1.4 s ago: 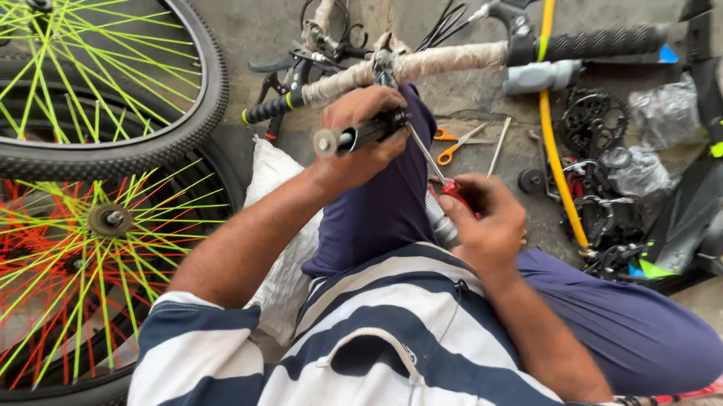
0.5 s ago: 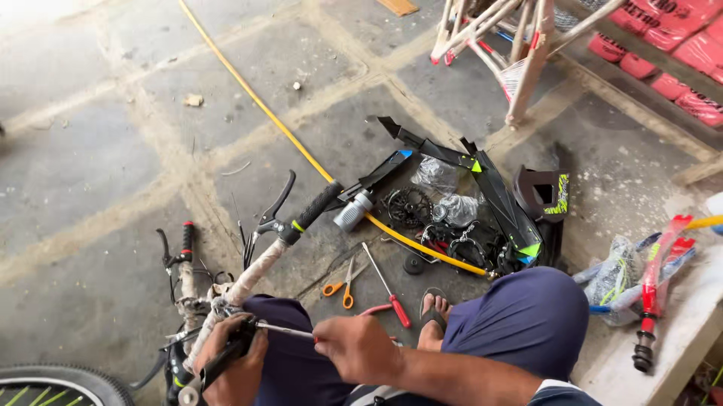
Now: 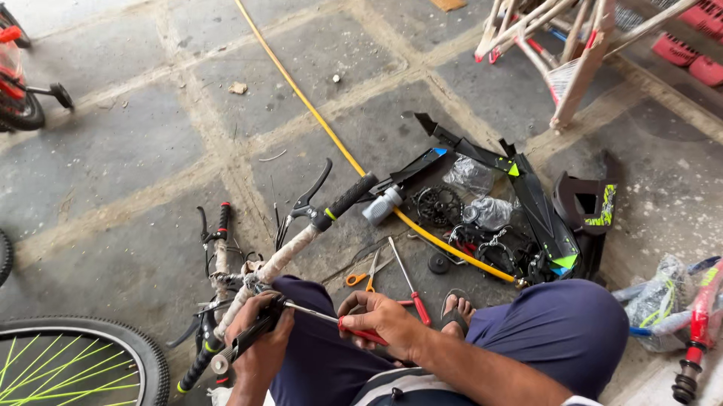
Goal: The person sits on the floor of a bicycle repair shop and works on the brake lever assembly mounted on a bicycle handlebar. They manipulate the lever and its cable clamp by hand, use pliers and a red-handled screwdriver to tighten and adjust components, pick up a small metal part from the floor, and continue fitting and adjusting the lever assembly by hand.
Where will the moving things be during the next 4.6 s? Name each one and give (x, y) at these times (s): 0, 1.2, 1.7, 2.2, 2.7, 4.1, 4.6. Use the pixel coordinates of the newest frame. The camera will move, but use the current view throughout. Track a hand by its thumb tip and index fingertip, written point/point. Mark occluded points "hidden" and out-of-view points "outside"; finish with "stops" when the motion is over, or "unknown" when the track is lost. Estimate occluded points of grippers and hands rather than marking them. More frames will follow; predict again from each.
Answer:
wrapped handlebar with green-ringed black grips: (251, 288) (269, 274) (266, 275) (253, 264) (182, 342) (212, 301) (212, 301)
short red-handled screwdriver: (337, 321) (344, 317) (385, 294) (397, 313) (405, 308) stops
grey plastic water bottle: (390, 341) (390, 341) (390, 341) (390, 341) (390, 341) (381, 265) (386, 257)
left hand: (288, 310)/(272, 297) (298, 302)/(280, 291) (279, 326)/(277, 288) (232, 283)/(226, 278) (142, 294)/(149, 296) (377, 279)/(376, 238) (381, 268)/(372, 229)
right hand: (344, 325)/(340, 320) (351, 327)/(346, 308) (376, 299)/(375, 285) (376, 323)/(374, 304) (401, 335)/(396, 320) (403, 243)/(411, 226) (425, 270)/(419, 245)

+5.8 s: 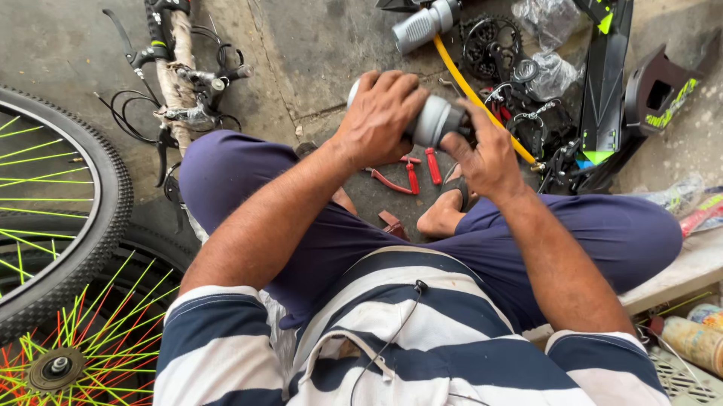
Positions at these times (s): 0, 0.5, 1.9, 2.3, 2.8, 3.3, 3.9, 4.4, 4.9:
grey plastic water bottle: (404, 113) (407, 114) hidden (162, 226) (154, 220) (154, 220) (154, 220) (154, 220) hidden
black bottle cap: (458, 124) (451, 133) hidden hidden (148, 201) (148, 201) (148, 201) (148, 201) hidden
grey plastic water bottle: (425, 26) (425, 26) (425, 26) (425, 26) (424, 21) (429, 72) (358, 72) (377, 90) (83, 161)
right hand: (441, 144)/(462, 97) (454, 146)/(483, 94) (393, 167)/(398, 146) (381, 169)/(389, 146) (416, 22)/outside (421, 72)/(438, 45) (442, 99)/(443, 53) (419, 159)/(459, 98) (526, 119)/(548, 86)

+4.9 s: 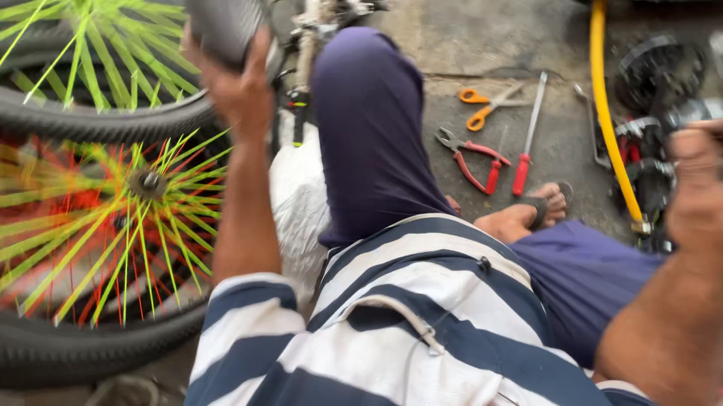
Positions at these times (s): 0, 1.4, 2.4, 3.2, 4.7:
long red-handled screwdriver: (530, 135) (530, 135) (555, 127) hidden (687, 289)
orange-handled scissors: (491, 105) (491, 105) (469, 122) (457, 119) (529, 230)
red-handled pliers: (467, 155) (467, 155) (478, 158) (496, 131) (710, 331)
left hand: (271, 38)/(197, 16) (533, 125)/(563, 81) (491, 156)/(521, 123) (507, 142)/(517, 115) (617, 133)/(637, 97)
right hand: (656, 149)/(708, 122) (649, 60)/(654, 54) (625, 82)/(632, 76) (623, 86)/(633, 79) (695, 296)/(698, 309)

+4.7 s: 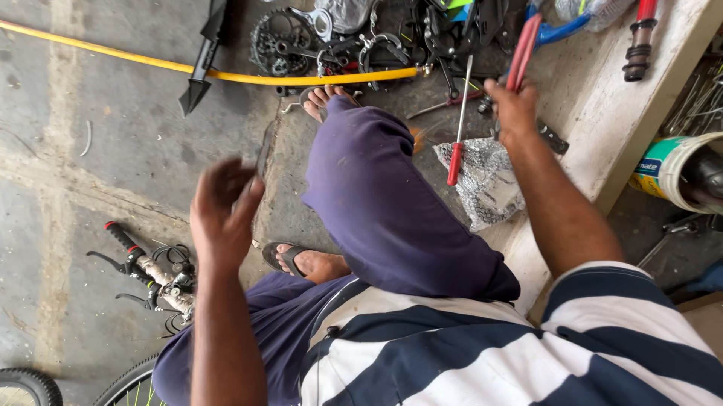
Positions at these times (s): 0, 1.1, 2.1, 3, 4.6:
red-handled pliers: (521, 59) (501, 106) stops
black brake caliper: (382, 51) (389, 30) (249, 187) (275, 188) (231, 210)
left hand: (260, 183)/(239, 158) (310, 231)/(294, 218) (266, 252)/(192, 193) (278, 259)/(224, 187) (176, 264)/(215, 200)
right hand: (480, 65)/(498, 61) (360, 23)/(372, 16) (163, 195)/(153, 180) (192, 177)/(207, 164) (378, 103)/(371, 95)

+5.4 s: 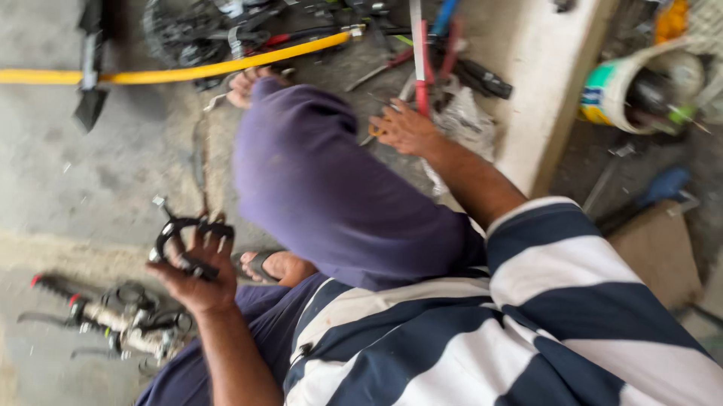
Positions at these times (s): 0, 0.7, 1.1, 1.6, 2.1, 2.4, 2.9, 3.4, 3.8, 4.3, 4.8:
black brake caliper: (190, 235) (174, 219) (163, 224) (166, 234) (170, 227) (164, 258) (166, 293) (142, 316) (99, 315) (118, 308) (132, 295)
silver offset ring wrench: hidden hidden (561, 231) (558, 232) (559, 227) (532, 77) (143, 306) (148, 299) (186, 149) (222, 193) (166, 261)
left hand: (143, 266)/(171, 212) (123, 250)/(147, 202) (125, 259)/(136, 208) (116, 286)/(135, 212) (129, 266)/(165, 212) (130, 309)/(147, 215) (170, 340)/(152, 244) (147, 374)/(132, 261) (100, 373)/(86, 265) (113, 366)/(105, 256) (136, 345)/(126, 249)
right hand: (379, 141)/(368, 134) (457, 195)/(452, 171) (596, 181)/(599, 172) (539, 245)/(555, 241) (550, 199)/(550, 193) (513, 89)/(522, 73) (205, 303)/(186, 299) (168, 295)/(160, 276) (175, 119)/(171, 130) (238, 183)/(218, 171) (180, 263)/(168, 244)

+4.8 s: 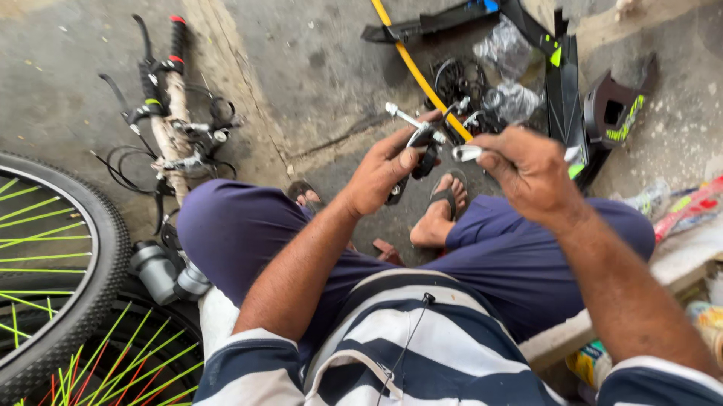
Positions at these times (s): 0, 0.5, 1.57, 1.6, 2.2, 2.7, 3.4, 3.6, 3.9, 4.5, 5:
black brake caliper: (424, 135) (438, 155) (444, 155) (444, 155) (445, 154) (444, 161) (419, 122) (415, 124) (430, 130) (441, 150) (425, 132)
silver offset ring wrench: (514, 155) (550, 107) (572, 97) (571, 95) (485, 171) (548, 123) (553, 163) (457, 178) (494, 138) (484, 126) (455, 173)
left hand: (411, 157)/(434, 116) (435, 178)/(449, 138) (436, 165)/(462, 134) (437, 167)/(462, 135) (433, 163)/(463, 135) (442, 177)/(464, 144) (375, 124)/(434, 98) (364, 125)/(422, 97) (333, 99)/(370, 108) (435, 169)/(440, 143) (420, 154)/(420, 128)
right hand: (474, 160)/(473, 145) (481, 160)/(481, 147) (484, 166)/(519, 140) (484, 165)/(517, 139) (485, 174)/(484, 179) (478, 178)/(516, 150) (521, 141)/(510, 155) (473, 158)/(441, 163) (476, 152)/(470, 146) (459, 134)/(451, 126) (448, 160)/(432, 136)

